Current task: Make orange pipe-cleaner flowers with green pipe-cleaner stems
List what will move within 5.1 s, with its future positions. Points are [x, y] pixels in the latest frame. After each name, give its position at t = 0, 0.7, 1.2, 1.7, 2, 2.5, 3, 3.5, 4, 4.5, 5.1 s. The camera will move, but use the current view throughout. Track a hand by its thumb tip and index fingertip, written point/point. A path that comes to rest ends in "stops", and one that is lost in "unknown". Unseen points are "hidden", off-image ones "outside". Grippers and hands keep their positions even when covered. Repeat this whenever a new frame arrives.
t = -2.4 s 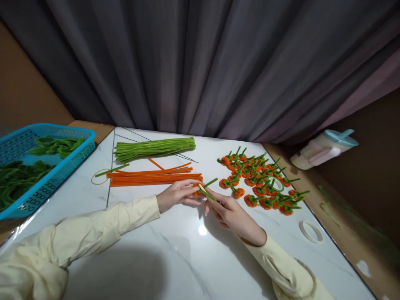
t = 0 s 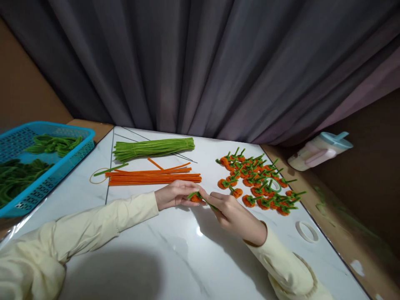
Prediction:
orange pipe-cleaner flower with green stem: [196, 197] [195, 192] [192, 183] [191, 189] [192, 195] [192, 206] [197, 203] [200, 203] [196, 210] [199, 202] [199, 203]
thin wooden stick: [216, 210] [212, 201] [217, 198] hidden hidden hidden hidden hidden hidden hidden hidden
left hand: [199, 190]/[204, 192] [201, 194]/[204, 188] [191, 179]/[199, 181] [192, 182]/[202, 190] [193, 188]/[199, 196] [193, 200]/[196, 209] [196, 190]/[197, 197] [198, 208]/[191, 218] [200, 202]/[203, 205] [204, 203]/[200, 197] [205, 205]/[199, 197]
right hand: [215, 207]/[193, 189] [212, 202]/[194, 189] [217, 201]/[209, 189] [215, 207]/[207, 201] [213, 200]/[204, 194] [203, 204]/[198, 208] [210, 208]/[199, 208] [208, 209]/[198, 208] [205, 215]/[197, 213] [210, 204]/[201, 203] [211, 210]/[201, 202]

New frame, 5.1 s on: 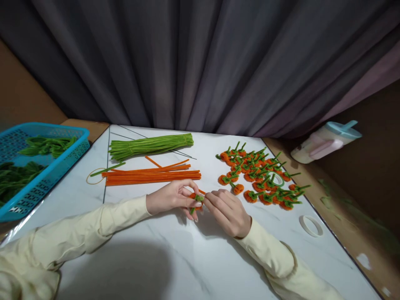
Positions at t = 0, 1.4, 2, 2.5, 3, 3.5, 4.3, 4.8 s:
orange pipe-cleaner flower with green stem: [197, 202] [198, 196] [195, 208] [193, 210] [192, 201] stops
left hand: [204, 203]/[197, 195] [197, 196]/[193, 201] [194, 202]/[192, 206] [194, 205]/[193, 210] [193, 192]/[189, 200] [196, 194]/[188, 199] [197, 194]/[189, 199] [192, 195]/[190, 199]
right hand: [210, 209]/[200, 201] [210, 198]/[203, 204] [202, 201]/[202, 207] [201, 205]/[201, 211] [204, 200]/[194, 196] [203, 201]/[194, 194] stops

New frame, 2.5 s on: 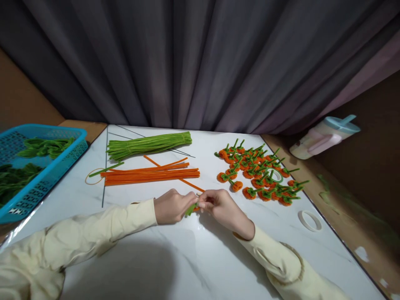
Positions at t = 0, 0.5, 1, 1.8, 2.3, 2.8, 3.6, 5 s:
orange pipe-cleaner flower with green stem: [192, 208] [191, 199] [191, 198] [191, 199] [192, 199] [193, 193] [197, 194] [196, 191]
left hand: [193, 203]/[192, 208] [192, 190]/[187, 198] [195, 192]/[186, 197] [195, 192]/[187, 197] [190, 193]/[188, 197] [189, 191]/[182, 194] [190, 181]/[189, 189] [194, 189]/[193, 189]
right hand: [199, 203]/[200, 209] [203, 198]/[192, 194] [202, 199]/[192, 192] [203, 199]/[193, 193] [202, 202]/[193, 192] [197, 205]/[194, 195] [211, 194]/[202, 195] [201, 195]/[195, 194]

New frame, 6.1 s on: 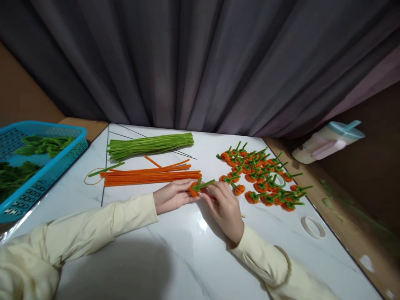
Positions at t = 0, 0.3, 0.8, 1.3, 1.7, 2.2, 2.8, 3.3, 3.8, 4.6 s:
orange pipe-cleaner flower with green stem: [196, 188] [185, 184] [182, 187] [182, 189] [184, 188] [187, 190] [191, 192] [191, 193] stops
thin wooden stick: hidden hidden hidden [216, 191] [216, 218] [215, 218] [211, 220] [214, 222] [215, 223] [208, 214]
left hand: [195, 181]/[201, 181] [188, 172]/[194, 179] [190, 175]/[188, 181] [189, 173]/[190, 181] [187, 169]/[190, 174] [189, 170]/[192, 176] [190, 171]/[197, 178] [191, 169]/[200, 180] [193, 171]/[202, 181] [198, 172]/[202, 187]
right hand: [204, 193]/[204, 188] [216, 200]/[214, 198] [217, 196]/[214, 198] [217, 192]/[206, 189] [198, 197]/[191, 194] [199, 198]/[194, 187] [195, 197]/[193, 214] [196, 204]/[189, 188] [196, 204]/[188, 190] [202, 210]/[188, 187]

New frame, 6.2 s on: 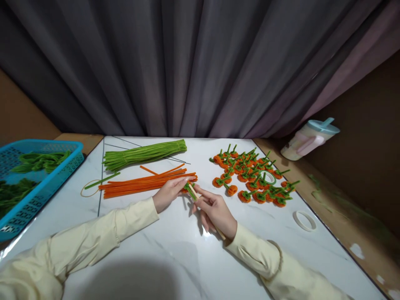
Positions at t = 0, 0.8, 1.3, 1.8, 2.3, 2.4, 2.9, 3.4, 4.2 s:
thin wooden stick: [208, 212] [205, 205] [204, 207] [202, 206] stops
left hand: [190, 179]/[197, 178] [194, 186]/[198, 182] [190, 185]/[198, 185] [192, 184]/[198, 186] [191, 186]/[198, 186] stops
right hand: [194, 198]/[190, 185] [199, 199]/[190, 187] [199, 202]/[187, 189] [200, 204]/[190, 186] [201, 206]/[192, 185] [201, 206]/[192, 185] [201, 207]/[190, 185] [201, 207]/[190, 187] [200, 203]/[190, 185]

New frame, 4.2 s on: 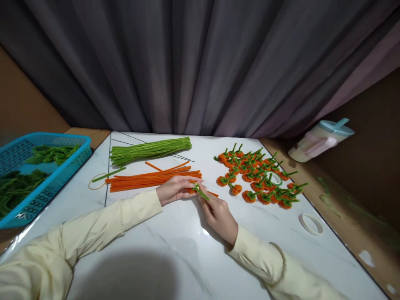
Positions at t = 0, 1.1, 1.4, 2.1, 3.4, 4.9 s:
orange pipe-cleaner flower with green stem: [195, 189] [195, 188] [190, 181] [193, 191] [198, 199] [196, 189]
left hand: [196, 186]/[203, 182] [199, 185]/[200, 180] [191, 176]/[197, 174] [194, 185]/[202, 184] [200, 195]/[202, 195] [195, 190]/[197, 186]
right hand: [204, 200]/[195, 183] [199, 196]/[196, 183] [201, 195]/[199, 182] [206, 195]/[202, 186] [210, 199]/[200, 194] [205, 221]/[206, 234]

